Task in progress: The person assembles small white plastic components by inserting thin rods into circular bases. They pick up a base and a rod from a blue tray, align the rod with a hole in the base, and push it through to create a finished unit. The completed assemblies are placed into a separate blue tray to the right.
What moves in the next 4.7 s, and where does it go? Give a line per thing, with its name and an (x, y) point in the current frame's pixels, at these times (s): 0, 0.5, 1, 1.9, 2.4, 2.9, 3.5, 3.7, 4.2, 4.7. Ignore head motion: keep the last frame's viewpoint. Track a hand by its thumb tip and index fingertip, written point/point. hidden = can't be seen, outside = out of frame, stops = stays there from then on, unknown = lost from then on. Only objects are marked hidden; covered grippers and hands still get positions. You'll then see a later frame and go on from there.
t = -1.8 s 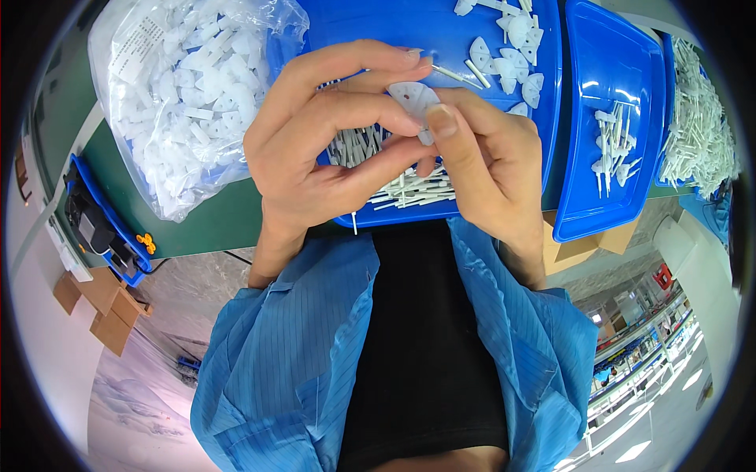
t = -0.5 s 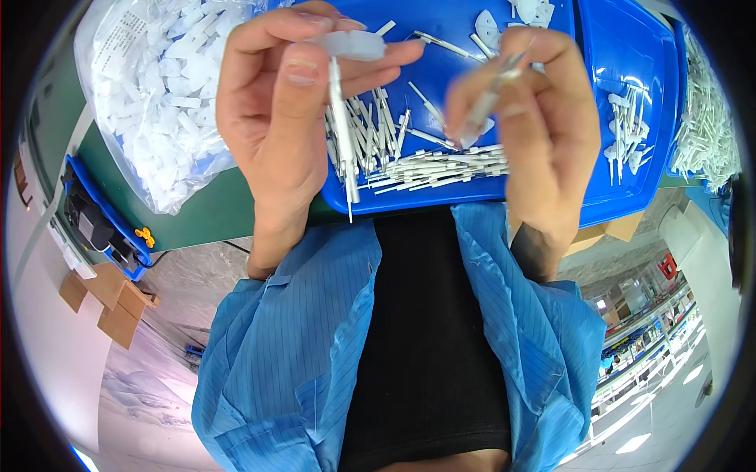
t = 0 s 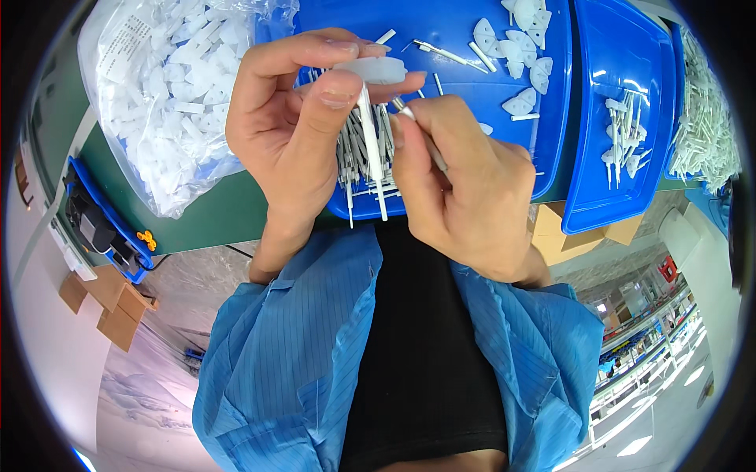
white semicircular plastic base: (371, 71) (377, 83) (402, 117) (437, 128) (377, 55) (376, 56) (389, 64) (393, 68) (400, 93) (400, 109)
thin white rod: (371, 144) (401, 149) (385, 189) (374, 154) (368, 135) (353, 133) (377, 132) (378, 136) (381, 156) (384, 177)
thin white rod: (425, 136) (411, 100) (411, 139) (399, 128) (390, 122) (373, 127) (392, 129) (393, 133) (417, 140) hidden
thin white rod: hidden hidden hidden hidden hidden (422, 106) (435, 104) (442, 119) (433, 98) (416, 120)
left hand: (336, 80)/(342, 46) (377, 119)/(345, 63) (393, 157)/(363, 104) (410, 154)/(389, 137) (336, 86)/(337, 33) (333, 84)/(342, 40) (356, 92)/(349, 46) (357, 92)/(351, 45) (398, 137)/(366, 70) (388, 152)/(359, 99)
right hand: (402, 124)/(408, 118) (410, 114)/(400, 109) (372, 151)/(403, 126) (449, 108)/(441, 113) (397, 136)/(416, 125) (420, 113)/(412, 87) (431, 116)/(420, 115) (429, 113)/(416, 123) (433, 109)/(419, 120) (382, 143)/(405, 121)

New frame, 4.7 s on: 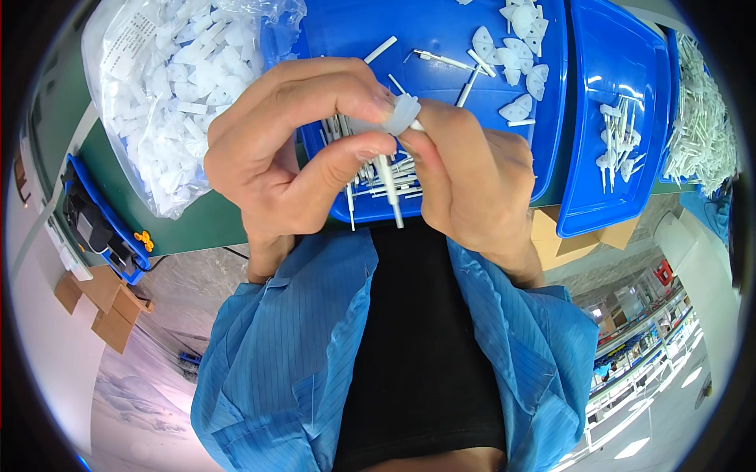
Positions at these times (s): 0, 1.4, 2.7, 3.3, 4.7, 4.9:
white semicircular plastic base: (399, 114) (614, 109) stops
white semicircular plastic base: (483, 45) (483, 45) (296, 97) (383, 61) (390, 65) (397, 73)
thin white rod: (468, 87) (468, 87) (468, 87) hidden (428, 91) (432, 105)
left hand: (390, 155)/(364, 104) (350, 161)/(309, 94) (287, 87)/(336, 96) (371, 79)/(374, 32) (374, 90)/(361, 48) (385, 95)/(371, 61)
right hand: (384, 147)/(407, 125) (507, 75)/(517, 50) (481, 147)/(453, 129) (488, 145)/(488, 125) (422, 108)/(422, 94) (417, 124)/(418, 112)

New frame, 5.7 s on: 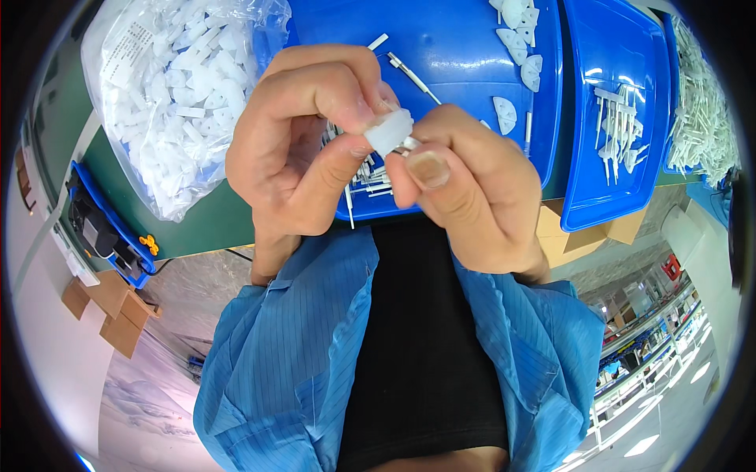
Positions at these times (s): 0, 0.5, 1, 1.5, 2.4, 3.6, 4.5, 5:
white semicircular plastic base: (389, 131) (406, 125) (413, 121) (404, 103) (322, 88) (374, 78) (389, 101) (406, 141)
thin white rod: (410, 144) (425, 141) (437, 141) (448, 142) (329, 171) (371, 161) (392, 173) hidden
thin white rod: (415, 79) (415, 79) (415, 79) (452, 62) (499, 45) (408, 120) (419, 111) hidden
left hand: (375, 136)/(358, 102) (373, 121)/(367, 110) (423, 165)/(395, 113) (414, 144)/(404, 115) (272, 121)/(293, 82) (322, 91)/(340, 62) (379, 130)/(362, 82) (411, 179)/(376, 92)
right hand: (406, 159)/(397, 157) (400, 153)/(407, 140) (412, 155)/(415, 126) (418, 150)/(421, 122) (480, 69)/(485, 63) (400, 136)/(403, 122) (395, 145)/(397, 120) (388, 159)/(409, 136)

